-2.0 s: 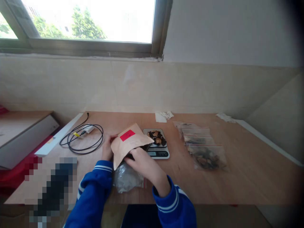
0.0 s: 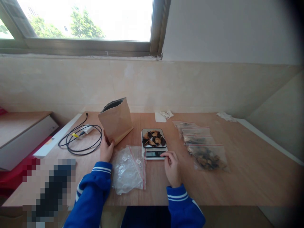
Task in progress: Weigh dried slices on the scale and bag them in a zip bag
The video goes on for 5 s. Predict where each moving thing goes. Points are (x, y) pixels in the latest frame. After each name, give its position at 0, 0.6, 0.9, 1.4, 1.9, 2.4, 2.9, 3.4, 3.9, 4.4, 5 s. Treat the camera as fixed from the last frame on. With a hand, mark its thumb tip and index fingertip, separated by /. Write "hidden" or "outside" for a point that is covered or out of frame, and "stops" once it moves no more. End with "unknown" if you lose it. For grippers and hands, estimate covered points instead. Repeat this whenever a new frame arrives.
clear zip bag with red strip: (127, 170) (127, 170) (127, 170) (127, 170) (119, 174) (122, 172) (122, 170) (123, 170) (134, 169) (139, 179) (147, 164)
stack of empty zip bags: (131, 168) (131, 168) (131, 168) (131, 168) (123, 167) (123, 166) (122, 167) (123, 168) (125, 171) stops
left hand: (114, 141)/(110, 132) (114, 140)/(110, 135) (112, 142)/(106, 135) (120, 166)/(125, 158) (121, 177)/(120, 166) (124, 175)/(127, 165) (116, 176)/(120, 164) (122, 176)/(127, 164) (122, 175)/(124, 163) (131, 193)/(129, 180) (141, 176)/(139, 161)
right hand: (167, 157)/(162, 157) (168, 157)/(162, 158) (168, 157)/(162, 158) (156, 164)/(148, 163) (139, 170)/(131, 167) (135, 167)/(134, 166) (136, 166)/(134, 167) (135, 167)/(135, 165) (138, 166)/(136, 164) (137, 174)/(131, 174) (147, 166)/(144, 168)

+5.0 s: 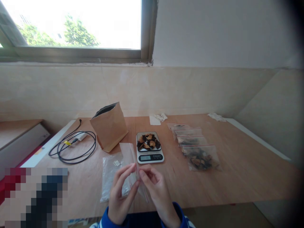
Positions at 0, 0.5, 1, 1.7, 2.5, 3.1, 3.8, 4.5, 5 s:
clear zip bag with red strip: (133, 168) (135, 171) (133, 156) (129, 155) (128, 156) (127, 155) (127, 157) stops
small bunch of dried slices: hidden (154, 144) (157, 144) (159, 145) (133, 142) hidden hidden hidden hidden
small bunch of dried slices: hidden hidden hidden (148, 145) (148, 145) (149, 145) (157, 144) (133, 153) hidden
left hand: (135, 182)/(133, 166) (121, 172)/(124, 166) (120, 153)/(115, 148) (118, 156)/(115, 150) (119, 154)/(115, 150) (115, 153)/(113, 150) (116, 153)/(113, 150) stops
right hand: (141, 171)/(137, 173) (157, 162)/(156, 168) (157, 147)/(161, 143) (157, 144)/(159, 140) (128, 144)/(128, 136) (146, 147)/(147, 142) (154, 142)/(153, 140) (147, 138)/(145, 134) (138, 146)/(139, 137)

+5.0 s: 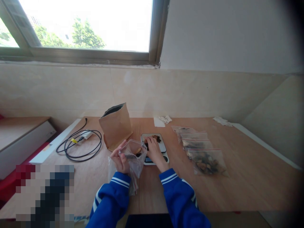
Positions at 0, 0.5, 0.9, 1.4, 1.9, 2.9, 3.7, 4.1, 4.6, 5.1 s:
bunch of dark dried slices: (147, 144) (149, 141) (146, 141) (140, 148) (139, 151) (139, 156) hidden hidden hidden hidden
small bunch of dried slices: (156, 138) (156, 138) (156, 138) (156, 138) (156, 138) (155, 139) (155, 141) (140, 154) hidden hidden
right hand: (143, 146)/(144, 138) (148, 142)/(147, 136) (140, 143)/(141, 135) (136, 151)/(135, 142) (132, 153)/(132, 147) (155, 138)/(153, 135) (152, 140)/(150, 137) (137, 149)/(131, 146) (139, 142)/(133, 143) (143, 158)/(141, 158)

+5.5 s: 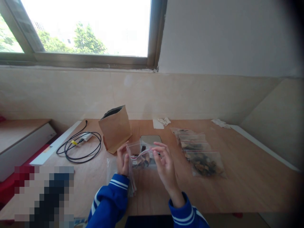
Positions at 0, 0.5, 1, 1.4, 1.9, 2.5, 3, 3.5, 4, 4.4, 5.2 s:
clear zip bag with red strip: (141, 158) (138, 160) (143, 163) (146, 162) (155, 165) (156, 166) (158, 167) (157, 169) stops
left hand: (127, 156)/(127, 147) (119, 153)/(122, 152) (129, 159)/(131, 158) (130, 155)/(131, 155) (141, 159)/(143, 161) (139, 157)/(138, 162) (142, 159)/(141, 159) (143, 159)/(141, 161) (141, 158)/(139, 161) (141, 158)/(139, 161) (143, 157)/(142, 159)
right hand: (156, 153)/(152, 152) (155, 157)/(153, 159) (155, 160)/(157, 157) (164, 157)/(162, 155) (173, 157)/(171, 152) (175, 158)/(170, 158) (175, 159)/(170, 160) (172, 161)/(169, 160) (175, 161)/(173, 161) (175, 161)/(173, 161) (172, 161)/(168, 161)

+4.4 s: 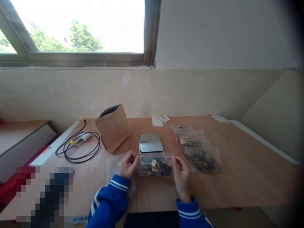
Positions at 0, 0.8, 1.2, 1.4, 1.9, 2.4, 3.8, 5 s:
clear zip bag with red strip: (155, 165) (154, 166) (153, 165) (153, 165) (154, 166) (152, 166) (151, 169) (152, 171)
left hand: (139, 156)/(137, 160) (141, 155)/(141, 157) (140, 156)/(139, 157) (140, 156)/(139, 158) (141, 156)/(140, 158) (143, 158)/(142, 157) (146, 161)/(144, 163) (148, 164)/(146, 162)
right hand: (173, 158)/(171, 158) (170, 159)/(167, 158) (168, 159)/(167, 157) (168, 159)/(167, 157) (169, 159)/(168, 157) (165, 160)/(163, 158) (162, 161)/(159, 158) (160, 164)/(159, 162)

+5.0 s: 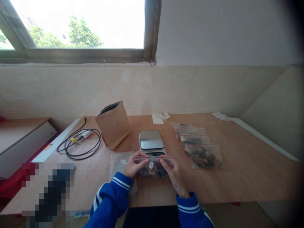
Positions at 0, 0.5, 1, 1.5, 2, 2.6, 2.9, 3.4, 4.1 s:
clear zip bag with red strip: (152, 167) (153, 167) (153, 167) (152, 170) (152, 169) (152, 170) (153, 169) (154, 170) (197, 150)
left hand: (149, 160)/(147, 159) (149, 160)/(147, 161) (150, 162)/(149, 160) (150, 162)/(149, 162) (151, 162)/(150, 162) (150, 162)/(148, 164) (148, 160)/(149, 161) (147, 159)/(146, 162) (118, 148)/(121, 143)
right hand: (161, 160)/(159, 158) (159, 160)/(158, 160) (158, 161)/(156, 158) (155, 162)/(154, 164) (155, 162)/(153, 161) (154, 162)/(152, 164) (161, 159)/(154, 161) (168, 159)/(157, 160) (214, 135)/(200, 142)

